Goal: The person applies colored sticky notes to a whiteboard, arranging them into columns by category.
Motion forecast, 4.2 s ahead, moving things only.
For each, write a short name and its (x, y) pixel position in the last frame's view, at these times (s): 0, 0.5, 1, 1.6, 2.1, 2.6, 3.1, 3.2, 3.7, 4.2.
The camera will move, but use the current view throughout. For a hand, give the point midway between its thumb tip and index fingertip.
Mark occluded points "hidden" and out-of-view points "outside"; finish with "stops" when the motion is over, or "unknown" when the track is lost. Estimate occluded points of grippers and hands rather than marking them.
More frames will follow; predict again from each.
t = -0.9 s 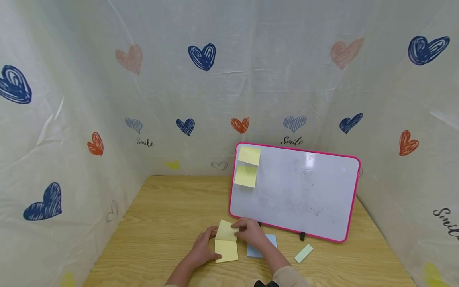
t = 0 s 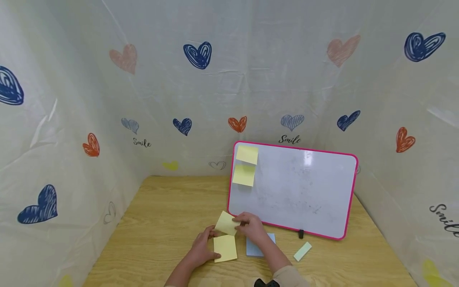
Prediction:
yellow sticky note: (227, 223) (232, 215) (234, 212) (239, 203) stops
left hand: (216, 244) (217, 237) (223, 215) (230, 205) (231, 202) stops
right hand: (232, 227) (239, 218) (241, 214) (243, 212) (243, 210) (242, 210) (234, 211) (234, 211) (236, 213) (242, 214)

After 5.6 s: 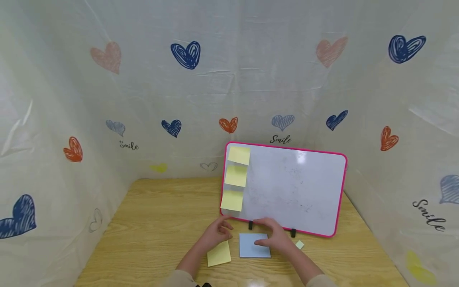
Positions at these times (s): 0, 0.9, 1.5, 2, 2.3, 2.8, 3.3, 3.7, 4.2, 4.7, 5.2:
blue sticky note: (254, 246) (254, 246) (254, 246) (254, 245) (254, 245) (254, 242) (253, 240) (252, 236) (255, 233) stops
left hand: (230, 229) (241, 249) (241, 249) (241, 247) (241, 248) (242, 244) (241, 246) (241, 247) (241, 249) (240, 253) (240, 254)
right hand: (252, 234) (254, 254) (254, 253) (254, 252) (255, 252) (257, 248) (260, 245) (258, 244) (259, 239) (259, 236) (261, 235)

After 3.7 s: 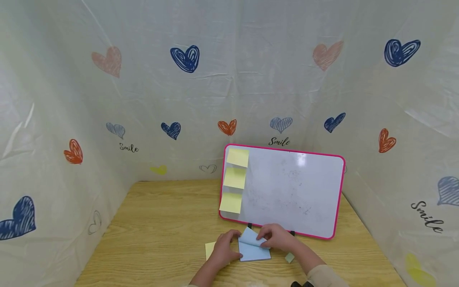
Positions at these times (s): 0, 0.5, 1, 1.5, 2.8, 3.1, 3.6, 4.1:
blue sticky note: (251, 238) (253, 235) (255, 233) (255, 232) (259, 224) (260, 222) (264, 214) (270, 204)
left hand: (240, 249) (239, 251) (239, 255) (239, 256) (239, 255) (239, 255) (240, 254) (246, 234)
right hand: (257, 246) (258, 242) (258, 238) (260, 237) (264, 227) (265, 225) (268, 220) (277, 207)

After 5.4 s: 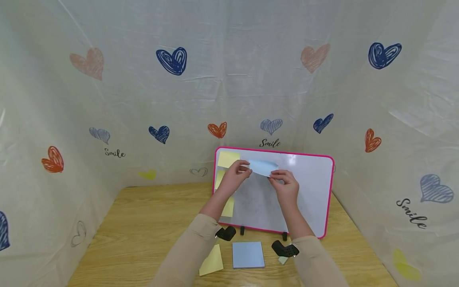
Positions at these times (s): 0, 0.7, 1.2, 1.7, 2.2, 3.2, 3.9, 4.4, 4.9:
left hand: (249, 168) (251, 164) (250, 163) (250, 164) (249, 165) (249, 166) (250, 167) (249, 176) (249, 191)
right hand: (268, 177) (266, 173) (265, 174) (262, 175) (255, 175) (255, 178) (265, 178) (267, 182) (263, 195)

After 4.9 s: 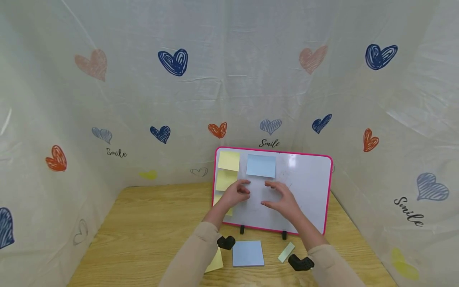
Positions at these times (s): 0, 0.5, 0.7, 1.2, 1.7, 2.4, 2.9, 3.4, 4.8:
blue sticky note: (248, 253) (248, 253) (248, 253) (248, 253) (248, 253) (246, 252) (245, 249) (246, 243) (248, 235)
left hand: (249, 190) (247, 207) (245, 217) (240, 242) (236, 259) stops
right hand: (262, 194) (256, 211) (254, 222) (250, 251) (247, 265) (248, 262) (250, 254) (252, 249) (250, 241)

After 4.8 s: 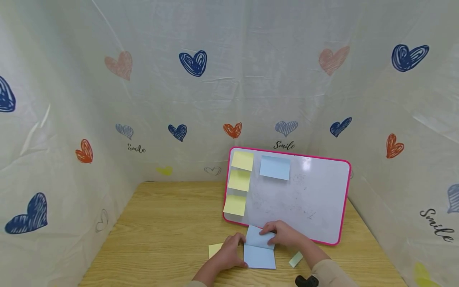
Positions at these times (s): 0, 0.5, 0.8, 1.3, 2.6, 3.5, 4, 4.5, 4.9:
blue sticky note: (260, 237) (260, 235) (260, 234) (260, 232) (267, 215) (265, 203) (268, 194) (271, 190) (271, 190)
left hand: (245, 259) (245, 259) (245, 259) (245, 258) (249, 249) (256, 200) (259, 195) (261, 190) (261, 190)
right hand: (261, 243) (261, 240) (262, 239) (262, 236) (269, 219) (273, 210) (275, 200) (276, 197) (276, 197)

